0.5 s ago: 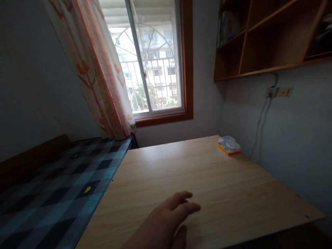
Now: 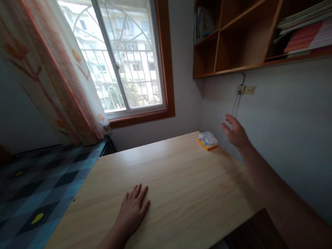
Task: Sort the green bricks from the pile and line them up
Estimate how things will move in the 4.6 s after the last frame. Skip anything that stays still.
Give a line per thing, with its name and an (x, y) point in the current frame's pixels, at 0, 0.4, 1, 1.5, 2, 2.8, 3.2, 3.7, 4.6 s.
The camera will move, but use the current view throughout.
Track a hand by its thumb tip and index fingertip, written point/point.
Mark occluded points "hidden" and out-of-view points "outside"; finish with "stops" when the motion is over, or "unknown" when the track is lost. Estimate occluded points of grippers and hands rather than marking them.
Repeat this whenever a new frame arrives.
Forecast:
small clear plastic box: (211, 140) (211, 140) (212, 142) (189, 151) (161, 176) (156, 179) (157, 180) (157, 182) (157, 184)
left hand: (147, 200)/(146, 187) (148, 179)/(144, 171) (148, 180)/(145, 173) (150, 181)/(152, 170) (156, 186)/(158, 175) (150, 189)/(154, 178) (157, 189)/(157, 178) (155, 190)/(157, 181) (156, 188)/(160, 181)
right hand: (224, 125)/(228, 116) (211, 141)/(216, 138) (208, 143)/(214, 140) (186, 155)/(190, 144) (156, 186)/(160, 166) (160, 185)/(158, 172) (160, 183)/(159, 173) (159, 190)/(159, 180) (157, 190)/(154, 185)

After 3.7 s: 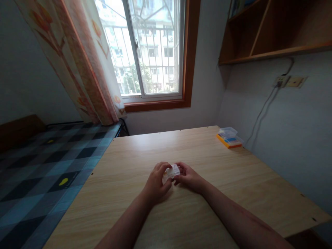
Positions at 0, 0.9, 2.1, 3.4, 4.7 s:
small clear plastic box: (172, 172) (172, 173) (168, 176) (163, 175) (179, 162)
left hand: (169, 179)/(172, 170) (170, 177)/(175, 171) (159, 161)/(161, 170) (178, 184)/(172, 168) (178, 185)/(179, 188)
right hand: (174, 180)/(173, 169) (172, 179)/(168, 174) (172, 187)/(169, 164) (180, 185)/(163, 177) (182, 168)/(181, 162)

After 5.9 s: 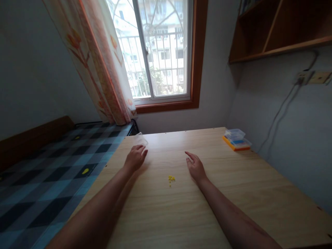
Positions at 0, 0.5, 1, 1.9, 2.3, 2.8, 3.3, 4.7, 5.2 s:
small clear plastic box: (140, 142) (128, 141) stops
larger clear plastic box: (235, 134) (235, 134) (235, 134) (235, 134) (235, 134) hidden hidden (175, 161) (174, 167)
left hand: (147, 150)/(147, 149) (136, 146)/(135, 149) (137, 144)/(134, 144) (153, 158)/(148, 153) (153, 158)/(148, 154) (152, 159)/(149, 155) (152, 160)/(148, 155) (168, 170)/(170, 159) (172, 174)/(174, 162)
right hand: (188, 158)/(185, 152) (187, 163)/(183, 154) (186, 163)/(182, 157) (194, 166)/(191, 156) (235, 138)/(237, 132) unknown

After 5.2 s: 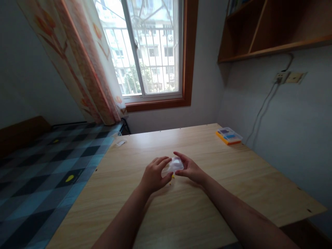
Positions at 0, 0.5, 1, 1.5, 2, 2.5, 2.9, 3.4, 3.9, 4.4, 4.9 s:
larger clear plastic box: (173, 165) (174, 166) (169, 174) (179, 158) (171, 164) (162, 171) (158, 176) (176, 154) (175, 157) (143, 152) (143, 152)
bunch of tiny pale green bricks: hidden hidden (162, 173) (176, 159) (176, 170) (174, 175) stops
left hand: (171, 172)/(172, 160) (170, 169)/(171, 161) (157, 154)/(161, 159) (171, 173)/(171, 163) (179, 184)/(173, 165) (181, 182)/(175, 166) (177, 182)/(176, 166) (177, 178)/(172, 163) (171, 167)/(173, 167) (141, 160)/(143, 159) (148, 163)/(146, 155)
right hand: (175, 175)/(173, 153) (173, 175)/(174, 151) (173, 182)/(171, 154) (183, 168)/(179, 149) (184, 174)/(171, 156) (180, 178)/(162, 172) (170, 185)/(158, 183) (188, 168)/(180, 147) (180, 165)/(180, 148) (183, 157)/(182, 151) (184, 158)/(185, 147)

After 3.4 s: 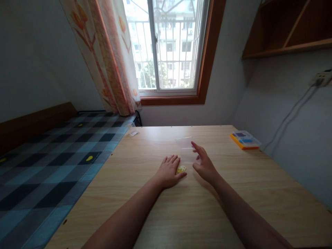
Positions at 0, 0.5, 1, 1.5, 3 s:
larger clear plastic box: (186, 149) (185, 152) (153, 144) (153, 143) (147, 129)
left hand: (185, 173)/(181, 158) (180, 161)/(182, 161) (151, 150)/(153, 150) (157, 154)/(156, 147) (148, 137)/(145, 131)
right hand: (197, 165)/(191, 143) (189, 161)/(191, 144) (193, 154)/(192, 147) (194, 154)/(195, 144) (193, 157)/(189, 149)

